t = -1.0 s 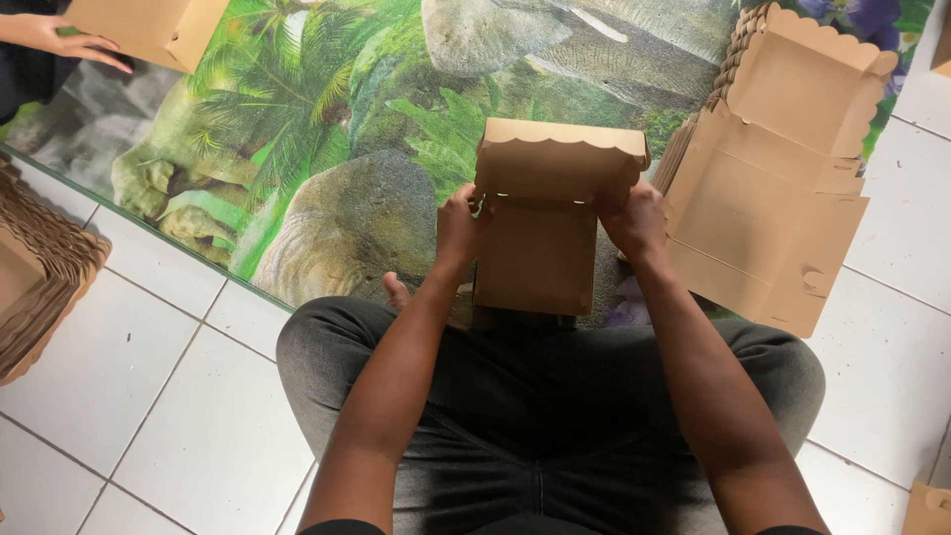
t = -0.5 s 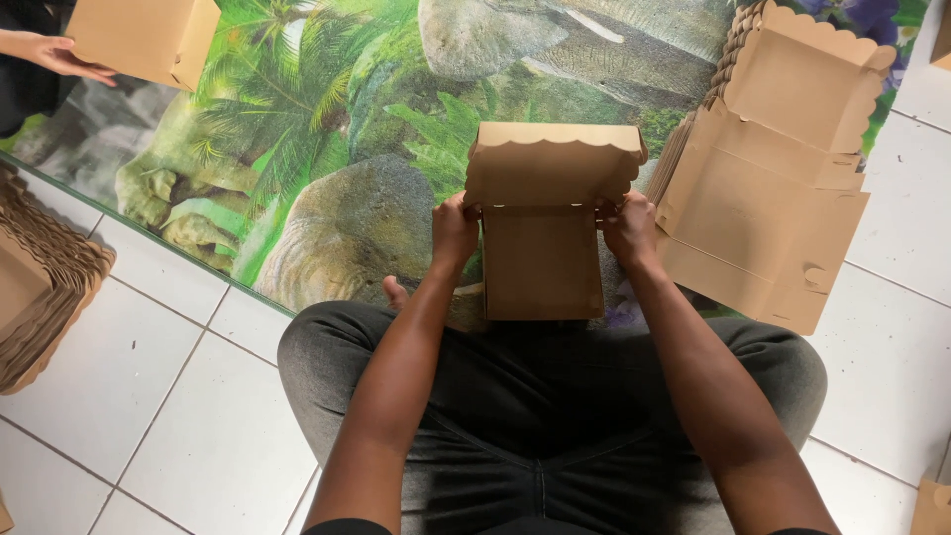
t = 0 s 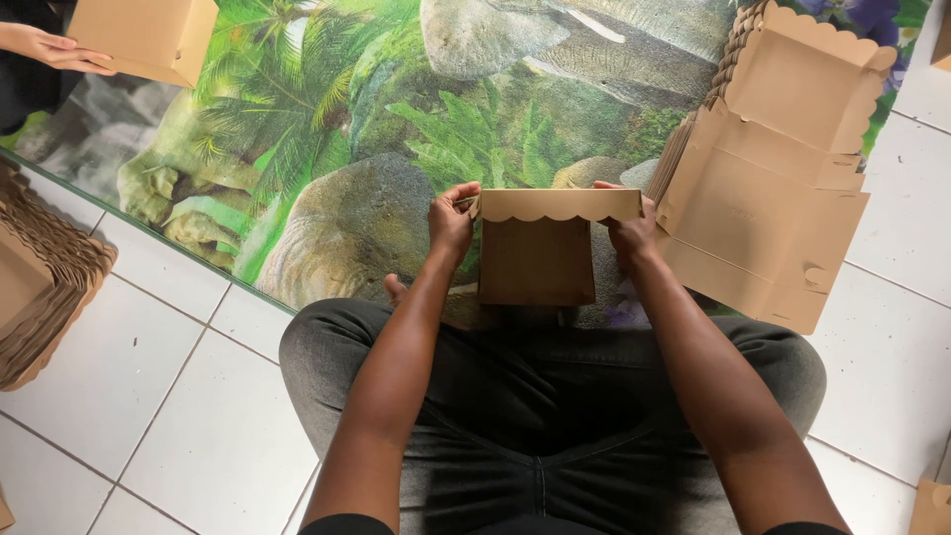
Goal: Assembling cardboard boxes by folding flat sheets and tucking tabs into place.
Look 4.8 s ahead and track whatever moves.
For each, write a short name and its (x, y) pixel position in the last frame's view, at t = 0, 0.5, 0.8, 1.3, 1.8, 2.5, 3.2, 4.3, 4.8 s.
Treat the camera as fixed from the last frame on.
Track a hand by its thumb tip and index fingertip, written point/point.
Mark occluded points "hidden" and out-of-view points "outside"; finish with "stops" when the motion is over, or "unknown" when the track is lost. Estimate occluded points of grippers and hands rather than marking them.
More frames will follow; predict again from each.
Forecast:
brown cardboard box with scalloped lid: (544, 238) (541, 248) (537, 263) (534, 223) (534, 202) (536, 202) (536, 203) (536, 215) (538, 218)
left hand: (483, 203)/(480, 184) (472, 173)/(477, 192) (494, 205)/(455, 210) (496, 243)/(463, 242) (496, 238)/(474, 224) (510, 201)/(484, 168) (510, 178)/(502, 143) (502, 218)/(476, 202) (523, 282)/(479, 220)
right hand: (598, 204)/(602, 186) (614, 207)/(601, 195) (604, 203)/(617, 207) (579, 252)/(609, 234) (579, 240)/(600, 223) (570, 200)/(601, 172) (572, 184)/(570, 143) (590, 201)/(602, 185) (559, 276)/(599, 210)

